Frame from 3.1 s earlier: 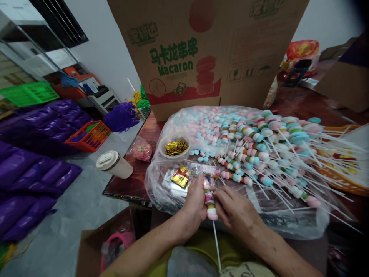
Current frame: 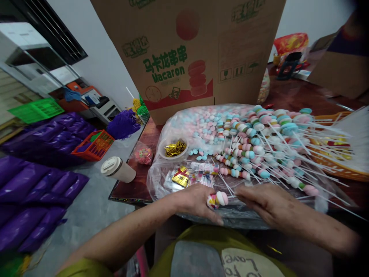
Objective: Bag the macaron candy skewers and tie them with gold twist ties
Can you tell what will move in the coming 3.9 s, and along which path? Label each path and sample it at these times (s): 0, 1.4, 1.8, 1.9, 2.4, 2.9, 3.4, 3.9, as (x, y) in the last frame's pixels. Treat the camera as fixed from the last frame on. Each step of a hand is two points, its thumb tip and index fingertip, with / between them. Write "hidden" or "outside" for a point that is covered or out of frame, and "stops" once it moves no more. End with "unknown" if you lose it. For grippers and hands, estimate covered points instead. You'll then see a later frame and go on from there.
macaron candy skewer: (214, 200) (223, 196) (225, 190) (224, 187) (216, 184) stops
clear printed candy bag: (212, 201) (219, 197) (221, 191) (220, 188) (212, 180) stops
left hand: (221, 217)/(214, 210) (221, 204)/(224, 203) (220, 198)/(222, 192) (217, 195)/(222, 192) (213, 194)/(214, 195) (212, 189)/(211, 188) (212, 198)/(207, 200) (212, 190)/(211, 189)

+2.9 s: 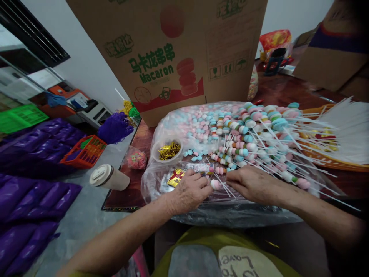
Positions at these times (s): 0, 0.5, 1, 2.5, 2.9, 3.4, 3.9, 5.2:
macaron candy skewer: (211, 185) (211, 185) (210, 186) (212, 194) (215, 198) (212, 202) (210, 200) (214, 197)
clear printed candy bag: (208, 181) (207, 182) (207, 182) (211, 194) (214, 198) (210, 202) (208, 200) (211, 198)
left hand: (208, 192)/(207, 190) (209, 201)/(203, 203) (208, 192)/(207, 192) (226, 220)/(214, 205) (228, 223)/(220, 209) (212, 224)/(206, 209) (219, 221)/(217, 204) (218, 219)/(211, 210)
right hand: (229, 181)/(237, 189) (229, 180)/(234, 188) (228, 184)/(232, 192) (233, 192)/(237, 201) (237, 198)/(237, 206) (238, 196)/(239, 204) (233, 196)/(235, 205) (249, 190)/(240, 192)

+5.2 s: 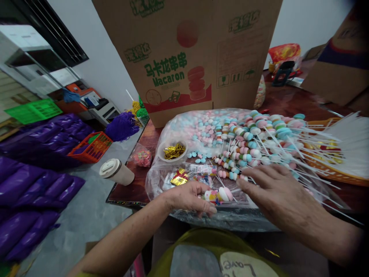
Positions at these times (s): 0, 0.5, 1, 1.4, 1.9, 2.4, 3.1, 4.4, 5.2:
macaron candy skewer: (217, 195) (211, 181) (210, 179) (205, 180) (209, 185) (211, 183) (218, 200) (221, 188) (220, 194)
clear printed candy bag: (213, 196) (209, 184) (209, 183) (205, 183) (208, 186) (209, 185) (217, 202) (218, 190) (218, 196)
left hand: (219, 214)/(213, 208) (208, 188)/(207, 182) (204, 180)/(205, 173) (203, 185)/(205, 185) (206, 191)/(208, 190) (217, 194)/(213, 194) (234, 220)/(228, 211) (222, 199)/(219, 182) (227, 193)/(229, 182)
right hand: (251, 191)/(242, 192) (214, 189)/(212, 185) (214, 183)/(216, 188) (214, 189)/(213, 186) (215, 196)/(214, 198) (241, 191)/(239, 194) (227, 174)/(234, 189) (251, 171)/(246, 176) (232, 173)/(238, 188)

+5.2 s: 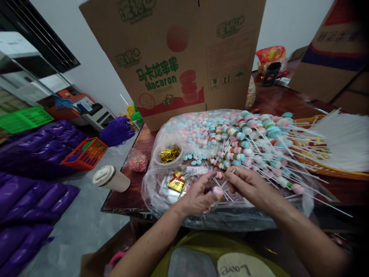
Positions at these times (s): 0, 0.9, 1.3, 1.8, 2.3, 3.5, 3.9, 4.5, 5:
macaron candy skewer: (214, 195) (212, 207) (208, 209) (207, 203) (205, 192) (190, 204) (155, 204) (149, 193) (176, 183)
clear printed candy bag: (213, 198) (211, 210) (208, 209) (207, 203) (205, 192) (190, 203) (155, 204) (149, 193) (176, 183)
gold twist tie: hidden hidden hidden hidden hidden hidden hidden (168, 150) (180, 172)
left hand: (222, 195)/(223, 182) (210, 201)/(208, 201) (209, 195)/(207, 197) (212, 189)/(211, 202) (205, 179)/(205, 189) (183, 215)/(186, 212) (155, 193)/(160, 196) (148, 176)/(151, 176) (176, 169)/(177, 172)
right hand: (225, 174)/(232, 189) (220, 176)/(230, 192) (209, 182)/(220, 195) (212, 173)/(222, 187) (209, 184)/(212, 184) (192, 216)/(195, 225) (162, 155)/(166, 154) (165, 154)/(167, 155) (182, 173)/(187, 178)

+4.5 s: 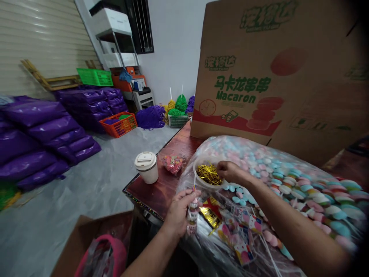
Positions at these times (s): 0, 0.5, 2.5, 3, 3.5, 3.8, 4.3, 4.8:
macaron candy skewer: (193, 215) (241, 232) (264, 240) hidden hidden hidden hidden hidden
clear printed candy bag: (193, 215) (241, 232) (265, 237) hidden hidden hidden hidden hidden
gold twist tie: (217, 170) (246, 217) hidden hidden hidden hidden hidden hidden
clear printed candy bag: hidden hidden (288, 239) (261, 223) (250, 214) (267, 234) (274, 228) (285, 246)
left hand: (198, 194)/(198, 194) (254, 217)/(247, 218) (275, 262)/(275, 267) (279, 257)/(271, 256) (260, 218)/(251, 216) (267, 239)/(265, 232) (269, 228)/(262, 229) (286, 256)/(275, 252)
right hand: (212, 174)/(214, 176) (257, 225)/(248, 228) (261, 268)/outside unknown

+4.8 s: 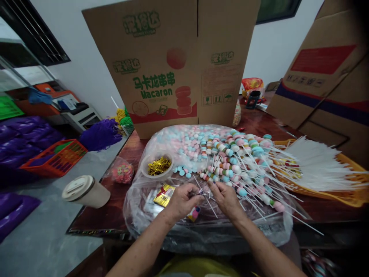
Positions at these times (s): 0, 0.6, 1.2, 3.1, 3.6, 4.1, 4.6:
clear printed candy bag: (201, 191) (192, 189) (197, 191) (206, 207) (207, 208) (210, 206) (205, 218)
macaron candy skewer: hidden (236, 171) (271, 180) hidden (229, 209) (223, 205) (212, 217)
left hand: (202, 197)/(197, 199) (179, 193)/(183, 195) (186, 195)/(189, 201) (194, 201)/(194, 211) (198, 205)/(196, 201) (200, 208)/(199, 201) (215, 244)/(209, 230)
right hand: (210, 182)/(216, 197) (262, 189)/(257, 186) (221, 188)/(221, 189) unknown

